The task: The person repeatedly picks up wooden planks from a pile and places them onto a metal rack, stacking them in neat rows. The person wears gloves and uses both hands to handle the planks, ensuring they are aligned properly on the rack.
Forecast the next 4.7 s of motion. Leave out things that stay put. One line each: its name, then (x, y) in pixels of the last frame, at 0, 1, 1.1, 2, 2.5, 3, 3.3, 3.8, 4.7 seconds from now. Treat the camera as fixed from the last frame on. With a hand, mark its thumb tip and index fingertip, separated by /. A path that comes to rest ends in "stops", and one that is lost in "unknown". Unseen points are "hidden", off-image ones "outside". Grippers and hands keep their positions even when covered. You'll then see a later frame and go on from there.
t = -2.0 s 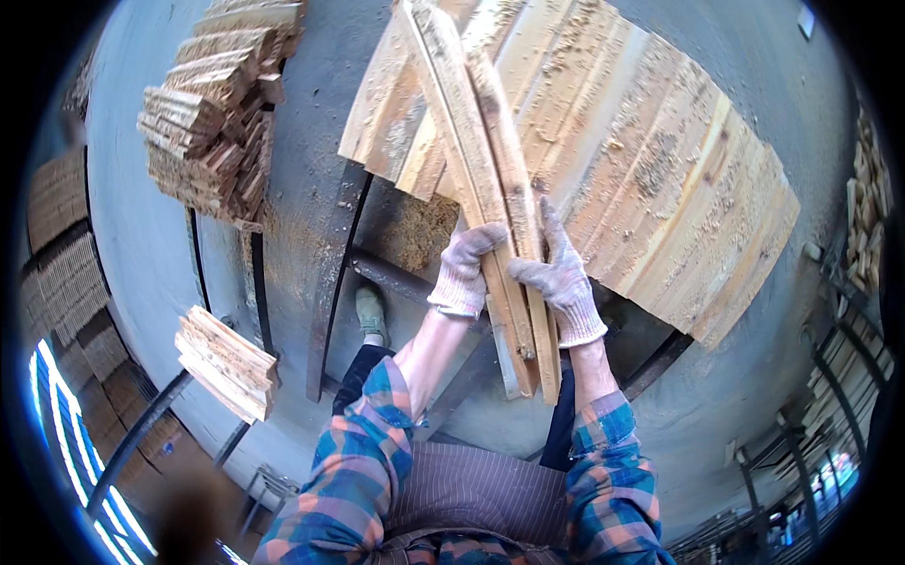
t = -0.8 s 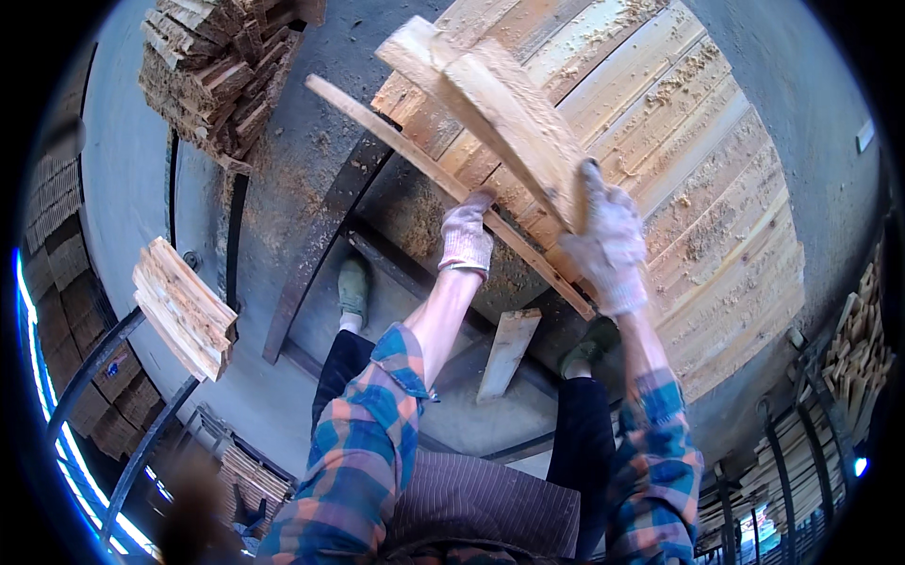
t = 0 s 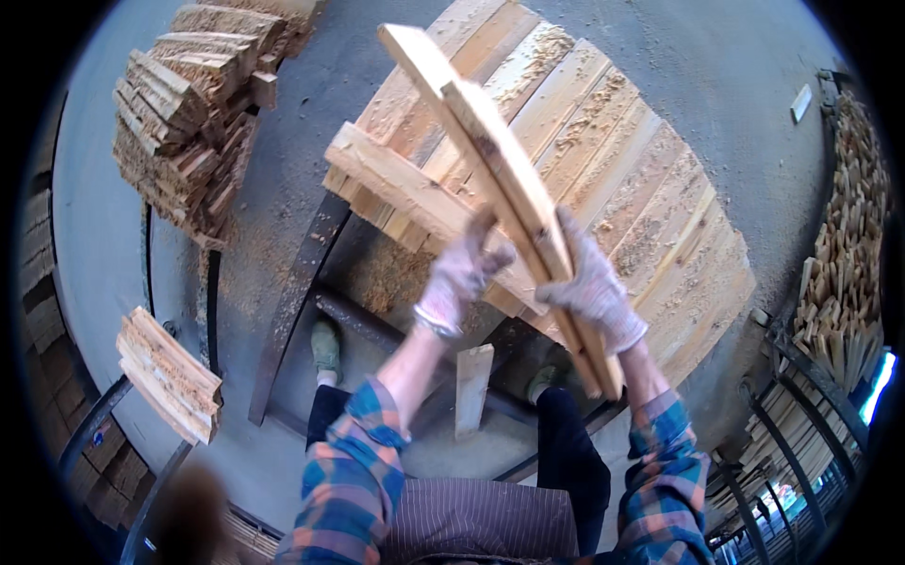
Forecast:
pinkish wooden plank: (431, 205) (451, 228) (450, 227) (459, 225) stops
long wooden plank: (474, 148) (541, 32) (543, 35) (610, 72) stops
knotty wooden plank: (534, 212) (612, 75) (610, 72) (710, 246) (735, 242) stops
grey-white wooden plank: (471, 388) (471, 388) (471, 388) (471, 388) (471, 388) (472, 385) (474, 396) (453, 126) (501, 118)
left hand: (483, 227)/(478, 201) (474, 182)/(463, 140) (473, 182)/(462, 139) (449, 171)/(442, 133) (435, 168)/(434, 139) (462, 188)/(446, 144) (398, 365)/(387, 322) (433, 154)/(422, 121) (293, 332)/(265, 319)
right hand: (541, 284)/(569, 204) (634, 107)/(621, 65) (634, 104)/(620, 63) (709, 289)/(721, 259) (724, 236)/(742, 233) (474, 395)/(492, 375) (479, 399)/(486, 395) (504, 244)/(539, 194) (505, 260)/(519, 204)

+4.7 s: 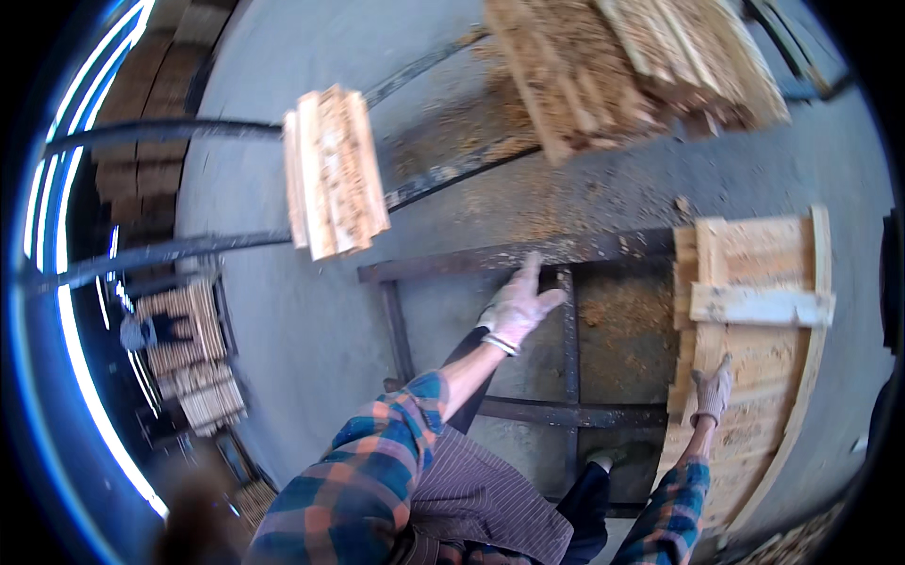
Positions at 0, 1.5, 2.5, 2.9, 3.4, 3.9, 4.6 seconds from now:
grey-white wooden plank: (761, 307) (761, 307) (761, 307) (761, 307) (746, 297) (705, 234) (582, 281)
long pale grained plank: hidden (439, 252) (692, 435) (677, 433) (690, 431) (721, 336) (679, 299)
long yellowish plank: hidden (386, 130) (706, 364) (711, 360) (725, 286) (649, 265) (553, 309)
left hand: (569, 296)/(538, 256) (439, 303)/(451, 302) (673, 411)/(671, 400) (686, 387)/(684, 380) (747, 274)/(764, 256) (626, 324)/(622, 312) (544, 359)/(546, 331)
right hand: (694, 376)/(727, 354) (429, 270)/(449, 258) (658, 508)/(694, 495) (661, 492)/(691, 480) (659, 496)/(692, 485) (709, 422)/(742, 404) (711, 336)/(709, 343)

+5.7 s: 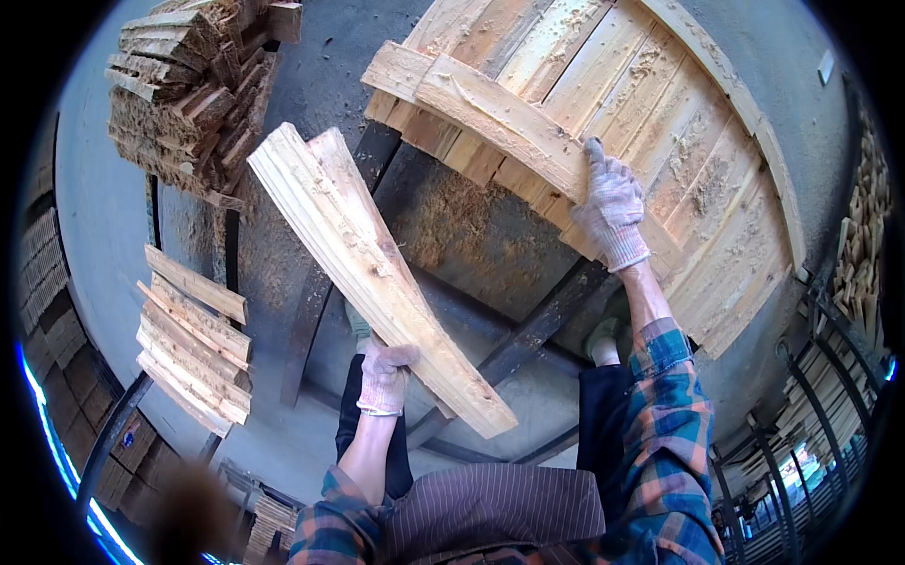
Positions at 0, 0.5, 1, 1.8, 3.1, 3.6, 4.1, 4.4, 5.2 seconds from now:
pinkish wooden plank: (544, 148) (617, 179) (697, 362) (727, 287) (665, 297) stops
grey-white wooden plank: (365, 226) (373, 239) (456, 214) (467, 236) (663, 139) (683, 102) (521, 9) (487, 12) (526, 30)
long yellowish plank: (365, 282) (381, 289) (467, 247) (477, 290) (756, 223) (755, 238) (759, 238) (757, 267) hidden
left hand: (410, 355)/(397, 313) (412, 336)/(391, 302) (451, 255)/(444, 235) (442, 285)/(431, 264) (646, 174)/(614, 135) (661, 177)/(641, 109) (494, 85)/(466, 21) (478, 79)/(449, 13) (287, 411)/(284, 419)
right hand: (576, 204)/(593, 141) (618, 276)/(661, 208) (695, 369)/(691, 353) (695, 354)/(730, 334) (696, 230)/(725, 205) (698, 277)/(742, 265) (711, 284)/(750, 270) (722, 305)/(749, 292) (352, 332)/(344, 289)

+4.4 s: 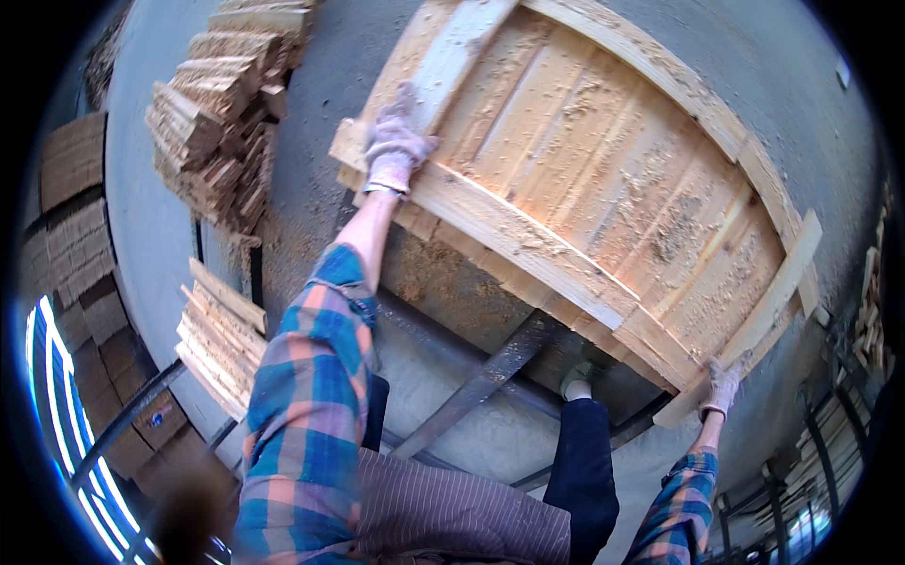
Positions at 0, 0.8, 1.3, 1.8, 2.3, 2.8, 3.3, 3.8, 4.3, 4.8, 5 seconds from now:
grey-white wooden plank: (438, 78) (475, 89) (475, 89) (475, 89) (475, 89) (475, 89) (475, 89) (475, 89) (453, 70) (455, 92) (455, 92)
smooth tan wooden plank: (226, 294) (226, 294) (225, 297) (233, 304) (219, 307) (281, 334) (629, 171) (661, 203) (550, 142) (406, 85) (426, 60)
reddish streaked wooden plank: hidden (230, 323) (231, 322) (235, 329) (223, 290) (275, 290) (588, 123) (493, 106) stops
sawdust-covered wooden plank: hidden (244, 305) (244, 305) (244, 305) (247, 293) (300, 315) (616, 131) (647, 163) (521, 132) (526, 130) (556, 138)
left hand: (441, 139)/(408, 82) (295, 399)/(294, 406) (277, 351)/(279, 348) (280, 361)/(285, 358) (283, 371)/(291, 368) (273, 360)/(301, 339) (559, 219)/(529, 190) (490, 163)/(458, 135) (406, 135)/(387, 108) (396, 118)/(398, 93) (392, 74)/(389, 58)
right hand: (717, 363)/(751, 351) (342, 343)/(343, 308) (282, 327)/(286, 316) (278, 349)/(287, 329) (284, 339)/(275, 304) (351, 444)/(369, 391) (620, 209)/(615, 196) (625, 230)/(630, 221) (536, 177)/(547, 178) (525, 169)/(543, 149) (547, 176)/(577, 157)

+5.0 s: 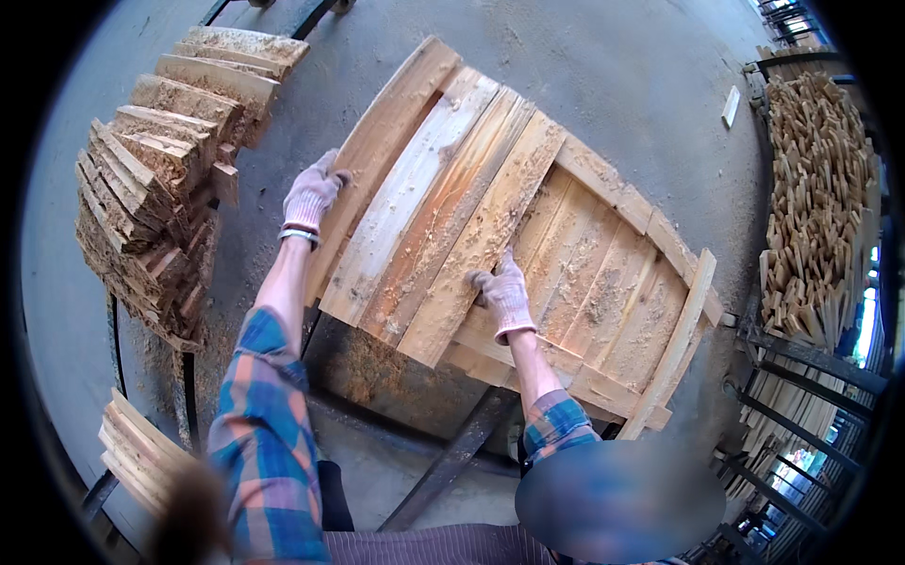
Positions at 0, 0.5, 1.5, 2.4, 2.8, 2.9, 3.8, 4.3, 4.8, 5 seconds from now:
smooth tan wooden plank: (371, 158) (361, 166) (292, 237) stops
small bunch of wooden planks: (149, 435) (149, 435) (149, 435) (162, 466) (158, 469) (156, 471) (156, 354) (147, 365) stops
pale cream wooden plank: hidden hidden hidden hidden hidden hidden (157, 497) (150, 458) (152, 430) (157, 442)
light wooden plank: hidden hidden hidden hidden hidden hidden (144, 490) (144, 490) (159, 480) (147, 480)
left hand: (336, 171)/(330, 152) (343, 173)/(333, 162) (259, 510)/(256, 517) (217, 519)/(224, 517) (205, 510)/(216, 505) (205, 511)/(216, 505) (181, 513)/(178, 524) (171, 496)/(176, 493) (195, 499)/(191, 507) (177, 496)/(175, 495)
right hand: (479, 269)/(500, 248) (492, 262)/(512, 229) (412, 387)/(409, 352) (228, 493)/(229, 485) (206, 490)/(211, 484) (203, 494)/(209, 484) (212, 403)/(198, 373) (163, 480)/(161, 457) (162, 449)/(159, 421) (178, 445)/(169, 423)

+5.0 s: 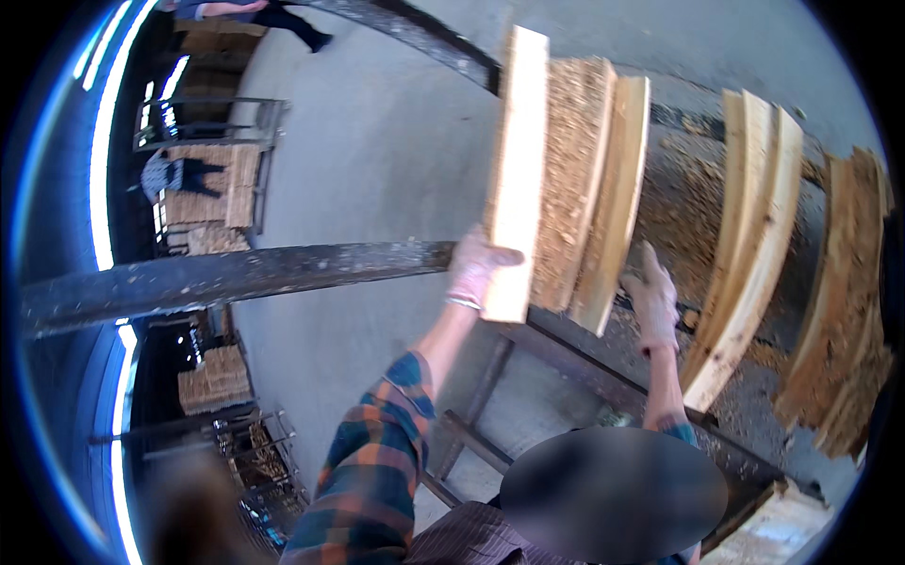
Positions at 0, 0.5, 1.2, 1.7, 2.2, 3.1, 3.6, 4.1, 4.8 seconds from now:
pale cream wooden plank: (615, 205) (615, 205) (615, 205) (583, 197) (617, 213) outside outside outside outside
light wooden plank: (518, 172) (645, 325) (764, 355) stops
bundle of sawdust-covered planks: (573, 181) (573, 181) (573, 181) (528, 183) (569, 205) outside outside outside hidden
left hand: (522, 257)/(506, 233) (607, 470)/(595, 412) (489, 301)/(457, 287) (527, 277)/(491, 274) (538, 229)/(540, 222) outside outside/(627, 562) (641, 539)/(635, 530) outside
right hand: (627, 280)/(647, 248) (632, 397)/(651, 360) (627, 312)/(658, 280) (581, 250)/(598, 227) (612, 217)/(605, 220) outside outside (649, 560)/(645, 542) outside

